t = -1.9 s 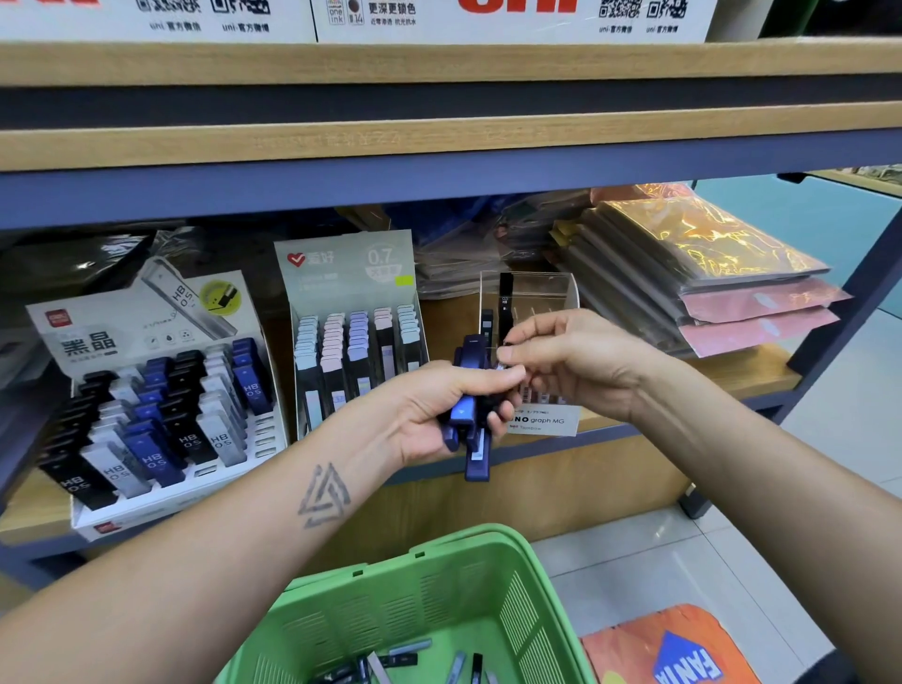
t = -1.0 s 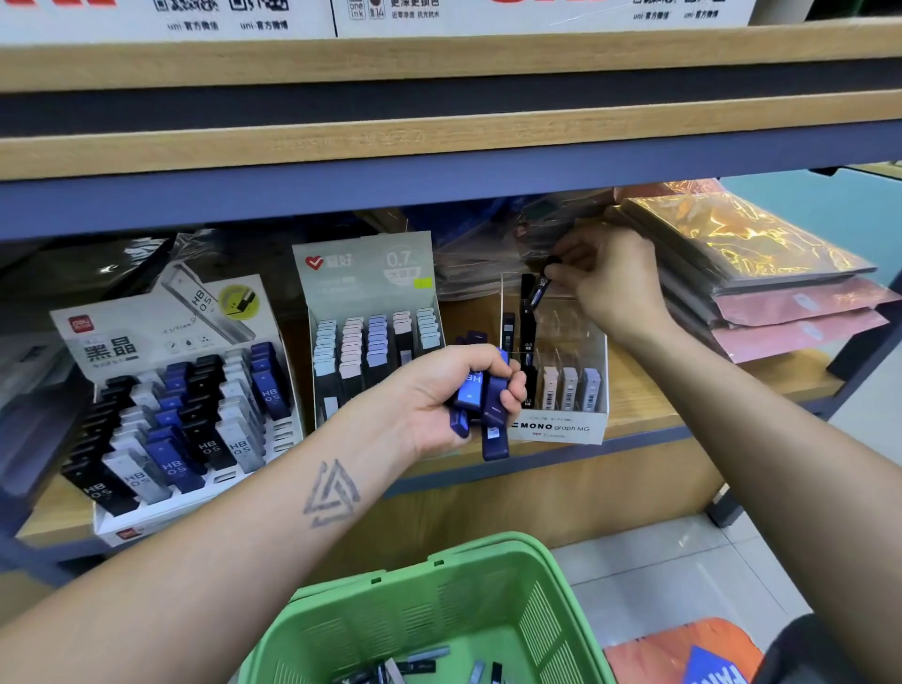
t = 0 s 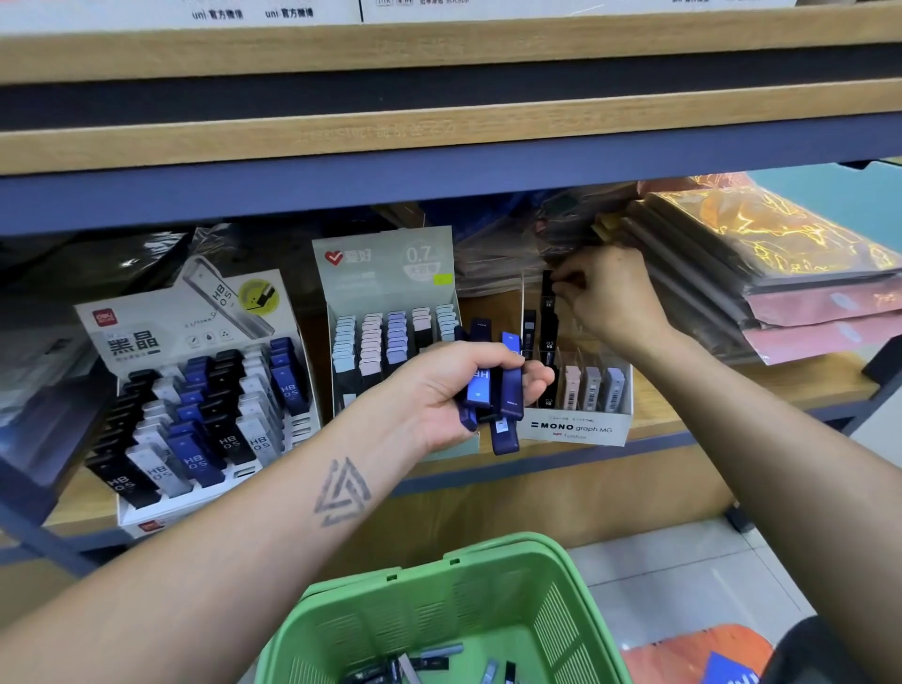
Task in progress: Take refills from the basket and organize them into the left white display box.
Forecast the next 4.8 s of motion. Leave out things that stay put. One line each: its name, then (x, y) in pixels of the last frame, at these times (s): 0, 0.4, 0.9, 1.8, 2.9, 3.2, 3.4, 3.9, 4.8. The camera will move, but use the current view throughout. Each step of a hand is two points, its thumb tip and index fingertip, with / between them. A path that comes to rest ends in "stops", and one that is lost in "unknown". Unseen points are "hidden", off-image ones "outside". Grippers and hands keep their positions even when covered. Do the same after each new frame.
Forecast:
bunch of blue and black refill cases: (489, 386) (482, 388) (422, 400) (138, 392) (161, 399) (172, 410) (175, 406) (174, 399) (183, 403)
blue HB refill case: (512, 377) (513, 379) (492, 338) (264, 353) (262, 388) (252, 390) (243, 391) (216, 395) (216, 395)
blue HB refill case: (479, 384) (476, 388) (422, 392) (138, 372) (174, 383) (203, 390) (222, 378) (273, 360) (288, 399)
blue HB refill case: hidden hidden hidden hidden hidden (178, 452) (186, 444) (182, 436) (207, 417)
left hand: (523, 372)/(532, 373) (527, 373)/(541, 372) (474, 366)/(494, 384) (174, 344)/(162, 350) (200, 354)/(200, 359) (222, 355)/(240, 367) (228, 347)/(248, 372) (225, 327)/(223, 343) (194, 385)/(221, 369)
right hand: (563, 280)/(554, 272) (512, 329)/(514, 344) (498, 309)/(495, 306) (293, 315)/(289, 306) (290, 356)/(276, 359) (215, 339)/(212, 342) (246, 333)/(241, 324) (237, 330)/(230, 309) (283, 368)/(273, 355)

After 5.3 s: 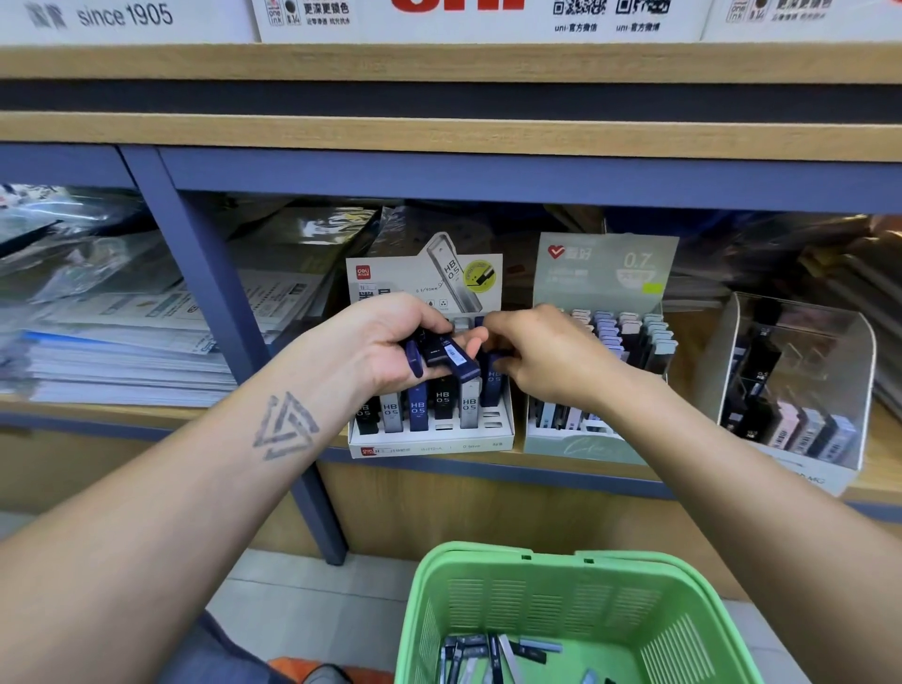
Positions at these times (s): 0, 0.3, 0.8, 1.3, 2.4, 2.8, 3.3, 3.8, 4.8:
bunch of blue and black refill cases: (435, 353) (435, 356) (437, 331) (433, 335) (422, 347) (422, 339) (423, 341) (430, 342) (385, 320)
blue HB refill case: (457, 357) (456, 363) (466, 342) (478, 318) (505, 359) (494, 378) (493, 387) stops
black HB refill case: hidden hidden (444, 331) hidden (433, 342) (437, 333) (441, 332) (464, 345) (448, 392)
blue HB refill case: hidden hidden hidden hidden hidden hidden hidden (423, 337) (381, 324)
left hand: (449, 338)/(463, 336) (449, 341)/(464, 331) (460, 311)/(480, 305) (471, 310)/(469, 300) (458, 327)/(476, 334) (447, 331)/(464, 336) (452, 331)/(464, 332) (478, 343)/(491, 332) (419, 300)/(419, 303)
right hand: (497, 358)/(488, 348) (505, 351)/(496, 353) (468, 355)/(470, 333) (483, 355)/(495, 321) (516, 324)/(505, 307) (496, 360)/(490, 345) (508, 358)/(485, 361) (490, 302)/(487, 289) (446, 372)/(439, 362)

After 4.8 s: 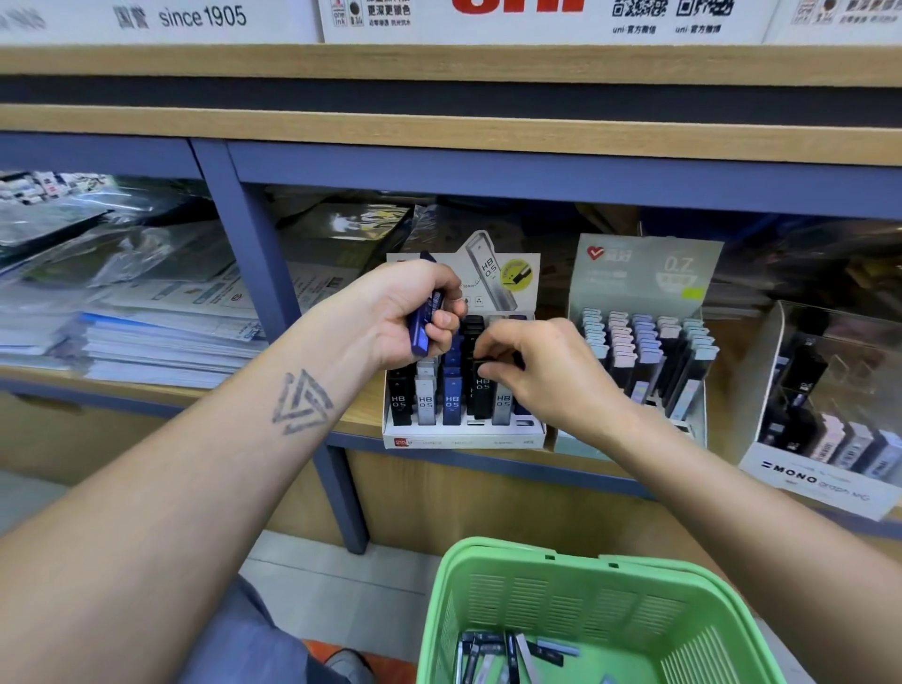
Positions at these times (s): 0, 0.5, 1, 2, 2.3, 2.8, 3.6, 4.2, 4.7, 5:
bunch of blue and black refill cases: (424, 315) (418, 318) (423, 317) (434, 319) (457, 334) hidden hidden hidden hidden hidden
slim black refill case: (434, 302) (426, 306) (430, 307) (455, 307) (485, 334) (542, 326) (611, 305) (893, 315) (886, 307) (855, 299)
blue HB refill case: (420, 319) (414, 322) (418, 323) (427, 322) (450, 333) (467, 332) (522, 317) (718, 329) (735, 332) (726, 335)
left hand: (458, 296)/(458, 299) (447, 300)/(450, 300) (451, 301)/(456, 300) (466, 298)/(481, 305) (506, 319)/(511, 326) (517, 333)/(525, 334) (580, 330)/(577, 315) (731, 280)/(766, 304) (755, 293)/(766, 308) (747, 302)/(751, 305)
right hand: (481, 368)/(474, 358) (477, 366)/(477, 361) (484, 366)/(487, 361) (504, 349)/(475, 343) (517, 315)/(508, 300) (578, 332)/(567, 311) (623, 307)/(621, 288) outside outside (880, 282)/(878, 264)

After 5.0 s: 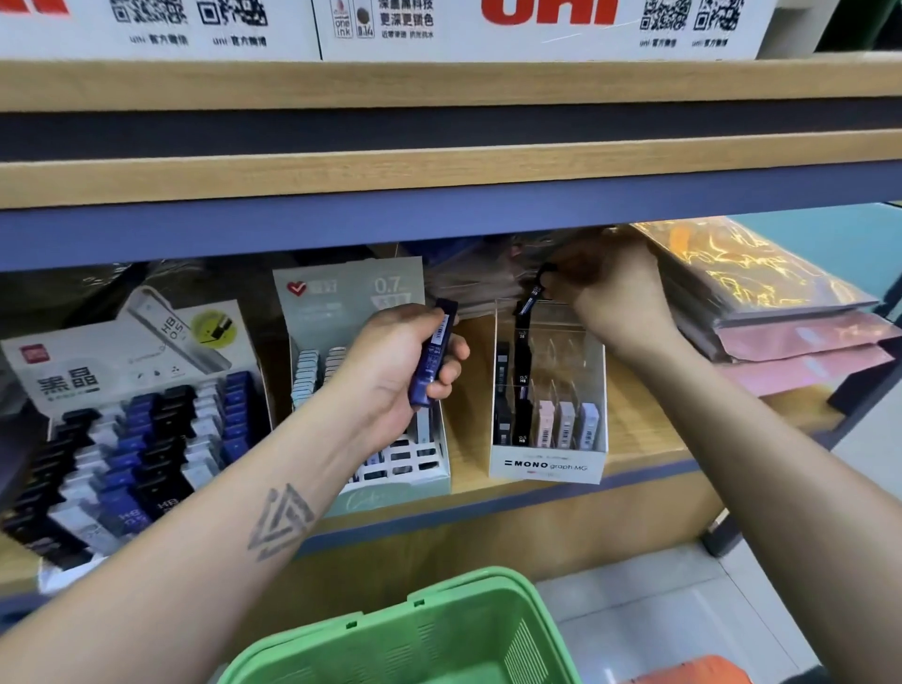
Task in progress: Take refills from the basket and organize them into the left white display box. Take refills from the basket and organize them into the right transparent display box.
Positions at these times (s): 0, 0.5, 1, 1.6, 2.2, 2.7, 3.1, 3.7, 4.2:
slim black refill case: (533, 293) (541, 318) (539, 332) (541, 325) (544, 318) stops
blue HB refill case: (433, 353) (434, 357) (436, 366) (449, 361) (379, 313) (296, 375) (301, 430) (303, 430) (307, 444)
left hand: (438, 317)/(450, 317) (442, 322)/(453, 329) (444, 331)/(458, 337) (448, 347)/(465, 347) (312, 323)/(336, 337) (221, 414)/(223, 401) (191, 511)/(210, 404) (196, 535)/(207, 407) (193, 536)/(207, 406)
right hand: (548, 274)/(544, 258) (553, 295)/(541, 284) (556, 307)/(538, 300) (471, 304)/(462, 291) (357, 361)/(353, 323) (222, 394)/(206, 373) (224, 435)/(214, 421) (228, 430)/(213, 426) (225, 446)/(227, 449)

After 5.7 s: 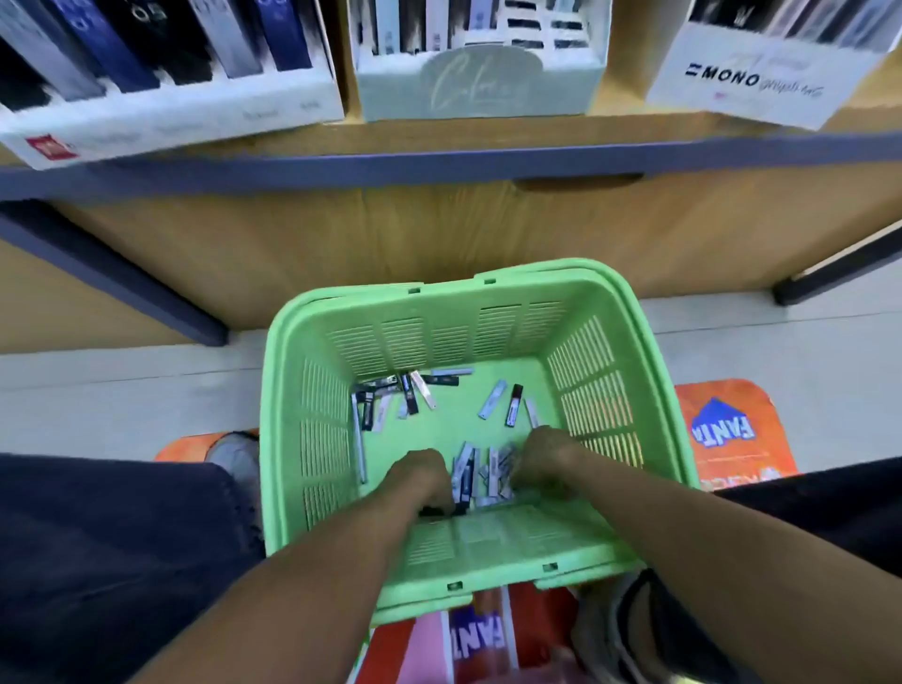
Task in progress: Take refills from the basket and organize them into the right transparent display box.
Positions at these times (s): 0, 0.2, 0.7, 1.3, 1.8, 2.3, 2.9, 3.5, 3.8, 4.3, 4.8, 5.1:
bunch of pastel and black refill cases: (476, 477) (476, 477) (471, 469) (474, 438) (477, 426) (439, 418) (448, 418) (436, 398) (426, 393) (429, 393) (443, 397) (440, 397)
left hand: (443, 508)/(430, 487) (449, 503)/(441, 487) (445, 484)/(437, 472) (489, 500)/(448, 446) (457, 469)/(445, 446) (439, 440)/(427, 434) (466, 430)/(467, 435) (449, 424)/(449, 403) (426, 409)/(414, 400) (404, 421)/(402, 394) (439, 410)/(431, 387) (445, 419)/(451, 403)
right hand: (514, 472)/(531, 460) (509, 476)/(528, 459) (504, 485)/(513, 484) (491, 465)/(484, 448) (484, 433)/(499, 439) (484, 421)/(493, 418) (467, 437)/(482, 433) (523, 408)/(527, 406) (534, 408)/(539, 402) (486, 405)/(489, 408) (457, 415)/(455, 415) (452, 414)/(449, 407)

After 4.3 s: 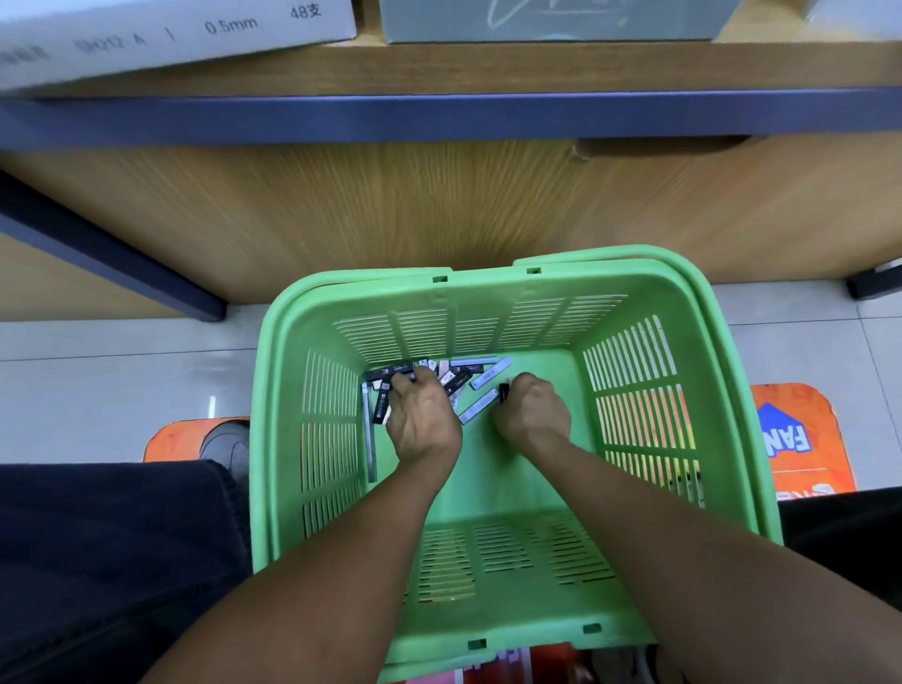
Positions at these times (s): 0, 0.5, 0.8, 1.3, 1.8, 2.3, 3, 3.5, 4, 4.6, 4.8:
bunch of pastel and black refill cases: (448, 382) (464, 387) (461, 388) (463, 390) (499, 350) (571, 291) outside outside hidden hidden hidden
pale pink refill case: hidden hidden hidden hidden (561, 346) (703, 167) hidden hidden hidden outside outside
left hand: (419, 411)/(417, 380) (459, 400)/(451, 374) (465, 412)/(472, 394) (496, 413)/(481, 395) (543, 389)/(540, 365) (633, 340)/(619, 303) outside unknown
right hand: (512, 397)/(515, 401) (478, 408)/(477, 407) (474, 408)/(470, 399) (482, 433)/(476, 413) (555, 360)/(567, 366) (683, 210)/(651, 202) unknown

